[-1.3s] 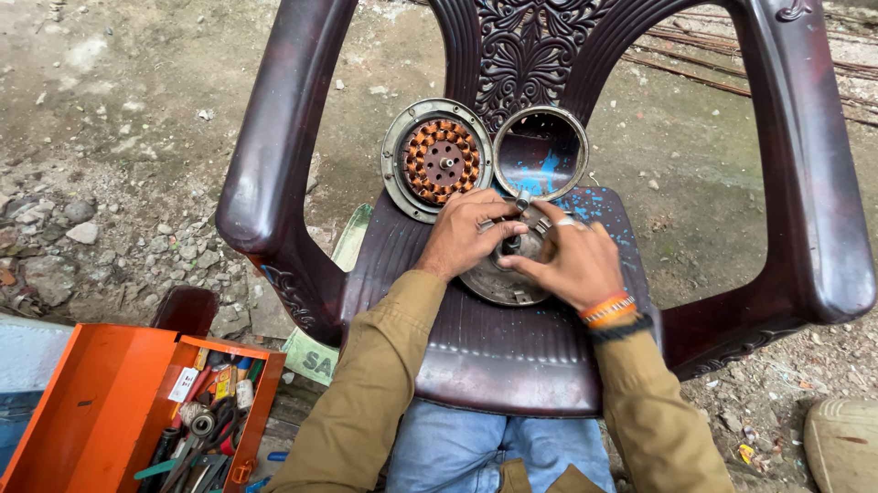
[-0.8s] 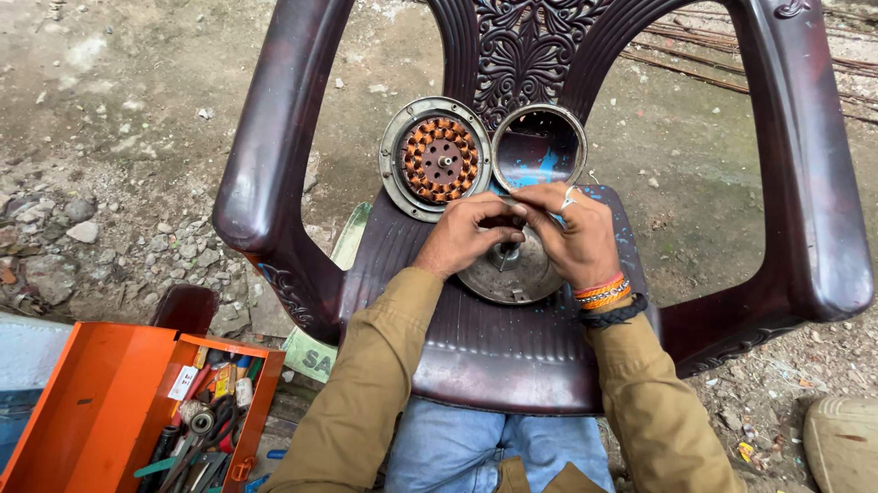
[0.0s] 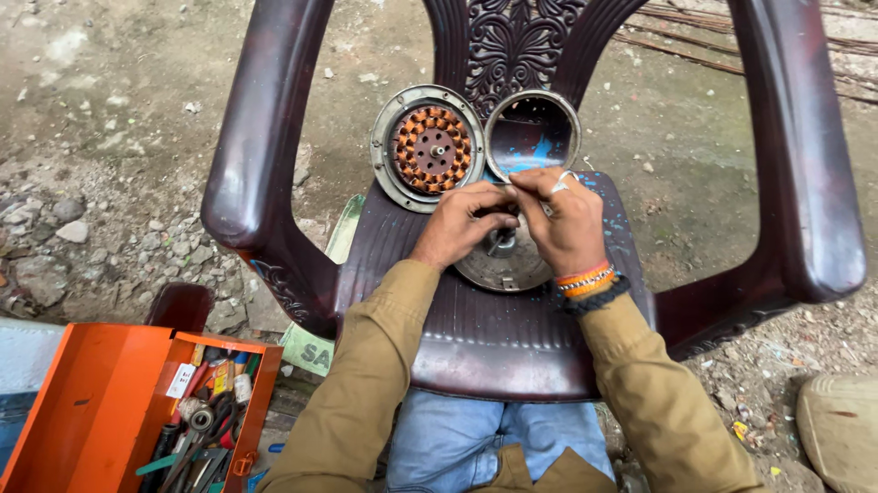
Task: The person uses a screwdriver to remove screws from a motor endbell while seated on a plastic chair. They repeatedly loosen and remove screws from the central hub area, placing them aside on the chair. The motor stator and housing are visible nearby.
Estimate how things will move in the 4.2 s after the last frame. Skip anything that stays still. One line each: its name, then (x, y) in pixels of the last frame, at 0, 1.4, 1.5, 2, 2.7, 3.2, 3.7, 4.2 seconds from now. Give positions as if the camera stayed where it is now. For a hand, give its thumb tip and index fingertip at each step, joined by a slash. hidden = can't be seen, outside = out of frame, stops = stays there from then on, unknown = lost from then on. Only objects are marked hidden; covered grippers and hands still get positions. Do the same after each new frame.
thin metal rod: (509, 183) hidden hidden hidden hidden hidden hidden (556, 203)
right hand: (518, 190)/(520, 178) (518, 253)/(535, 184) (537, 243)/(544, 206) (536, 241)/(542, 192) (530, 248)/(536, 194) (547, 239)/(544, 199) (537, 245)/(539, 197) (532, 250)/(530, 196)

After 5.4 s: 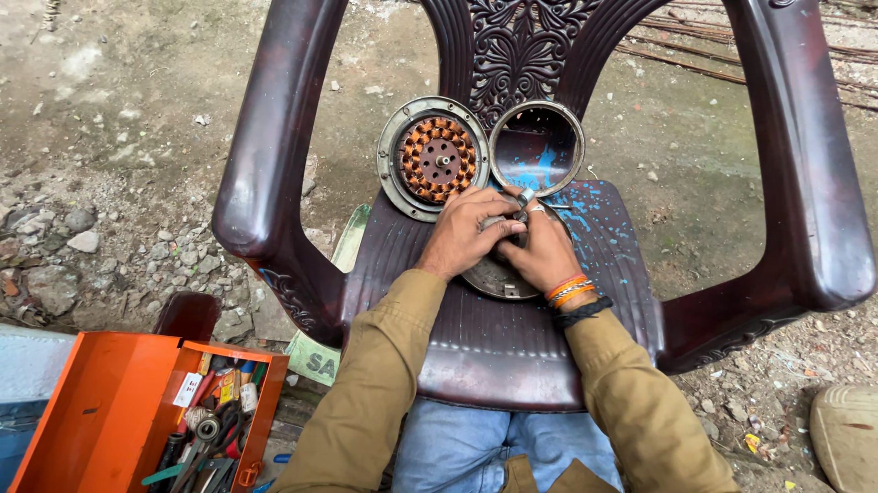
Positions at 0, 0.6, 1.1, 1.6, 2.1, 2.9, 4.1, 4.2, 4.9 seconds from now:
right hand: (501, 242)/(511, 184) (502, 239)/(507, 208) (502, 231)/(500, 194) (498, 245)/(522, 206) (506, 267)/(521, 236) (509, 243)/(518, 196) (500, 252)/(529, 191) (505, 246)/(530, 193) (503, 259)/(516, 210)

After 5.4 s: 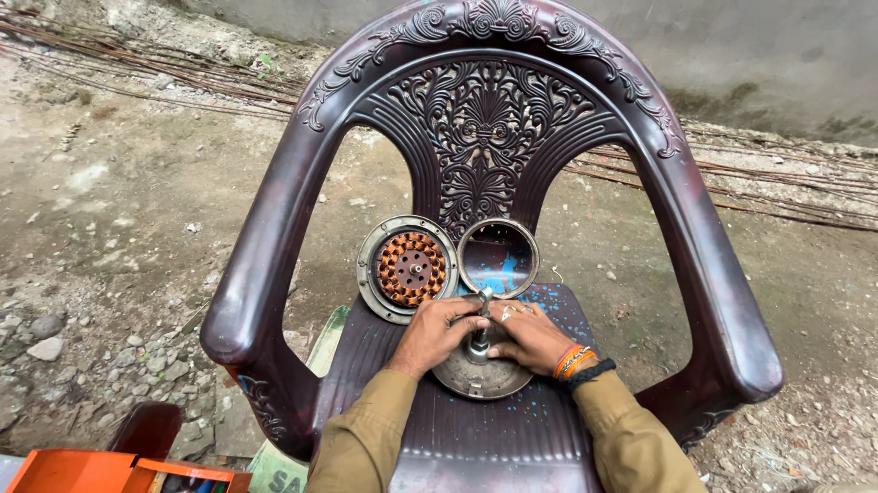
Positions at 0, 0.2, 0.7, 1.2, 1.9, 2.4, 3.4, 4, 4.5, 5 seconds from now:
round metal motor endbell: (483, 351) (484, 349) (484, 345) (478, 347) (482, 333) stops
metal bearing puller: (483, 316) (484, 315) (485, 311) (484, 313) (481, 309) (486, 313) (480, 307) (480, 296) (481, 300) (483, 304)
left hand: (484, 321)/(484, 305) (484, 321)/(485, 307) (483, 316)/(488, 301) (485, 321)/(502, 303) (489, 313)/(488, 302) (487, 313)/(487, 295) (477, 308)/(477, 289) stops
right hand: (491, 353)/(484, 306) (483, 354)/(471, 296) (481, 354)/(485, 318) (482, 353)/(479, 330) (471, 345)/(499, 328) (467, 343)/(491, 324) (462, 359)/(487, 318) (465, 313)/(481, 290) (461, 341)/(475, 299) (468, 346)/(493, 325)

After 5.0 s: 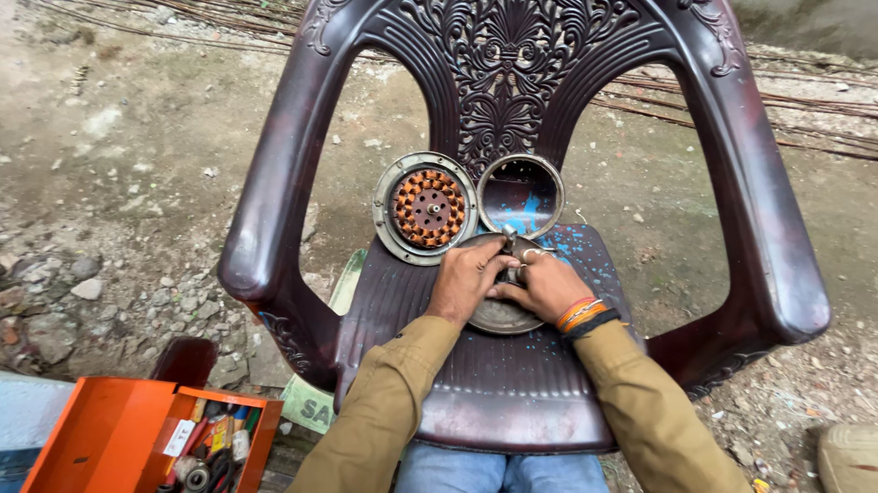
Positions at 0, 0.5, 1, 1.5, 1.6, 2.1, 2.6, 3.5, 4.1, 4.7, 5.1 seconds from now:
left hand: (505, 257)/(504, 237) (509, 254)/(502, 236) (513, 253)/(501, 235) (515, 254)/(502, 236) (514, 254)/(501, 237) (512, 253)/(512, 233) (508, 254)/(517, 237) (505, 251)/(517, 236) (510, 254)/(514, 235) (517, 283)/(505, 250) (516, 279)/(500, 250)
right hand: (494, 295)/(519, 274) (512, 311)/(523, 295) (492, 273)/(512, 258) (494, 269)/(491, 253) (492, 268)/(493, 249) (502, 301)/(515, 246) (502, 295)/(523, 267) (502, 286)/(530, 271) (506, 283)/(525, 260) (555, 252)/(562, 244) (559, 275)/(562, 271)

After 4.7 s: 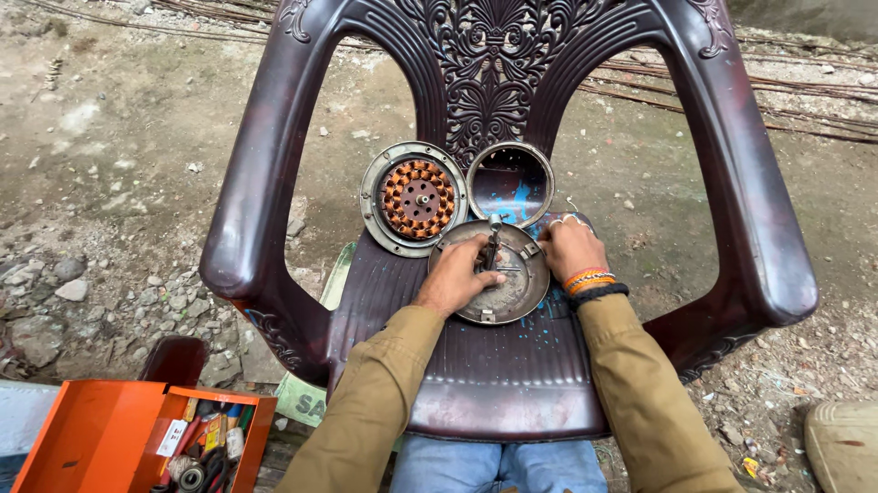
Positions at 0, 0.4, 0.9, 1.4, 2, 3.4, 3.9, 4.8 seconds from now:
metal bearing puller: (491, 245) (490, 247) (488, 247) (490, 248) (488, 249) (479, 233) (475, 230) (492, 242)
thin metal rod: hidden (543, 257) (509, 265) (500, 250) (514, 248) (508, 262) (506, 257) (500, 252)
left hand: (505, 279)/(492, 247) (504, 274)/(488, 246) (501, 272)/(480, 256) (498, 264)/(488, 244) (494, 269)/(499, 248) (478, 252)/(488, 231) (476, 249)/(484, 227) (486, 263)/(493, 238)
right hand: (542, 247)/(550, 239) (546, 270)/(549, 265) (519, 284)/(518, 282) (511, 276)/(502, 274) (523, 270)/(516, 265) (522, 281)/(519, 272) (521, 270)/(520, 261) (509, 274)/(507, 263)

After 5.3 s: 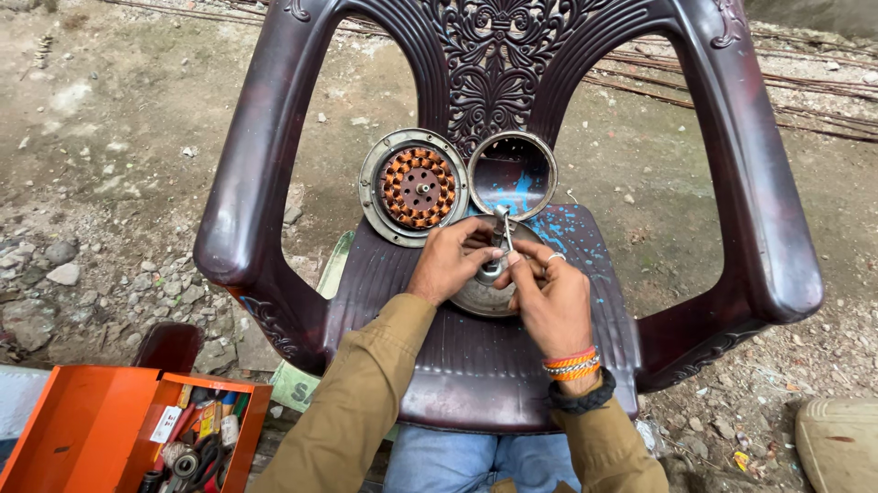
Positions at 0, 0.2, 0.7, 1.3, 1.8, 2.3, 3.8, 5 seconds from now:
thin metal rod: (508, 234) (509, 223) (496, 195) (503, 204) (505, 208) (508, 211) (504, 204) (503, 199)
left hand: (500, 254)/(495, 233) (499, 254)/(498, 232) (491, 230)/(499, 178) (510, 230)/(517, 191) (522, 236)/(518, 211) (525, 220)/(513, 205) (521, 229)/(520, 195) (497, 175)/(506, 159)
right hand: (512, 257)/(510, 247) (515, 237)/(513, 228) (496, 217)/(512, 208) (530, 221)/(527, 199) (486, 268)/(505, 249) (485, 270)/(514, 247) (495, 265)/(510, 251) (486, 268)/(516, 269)

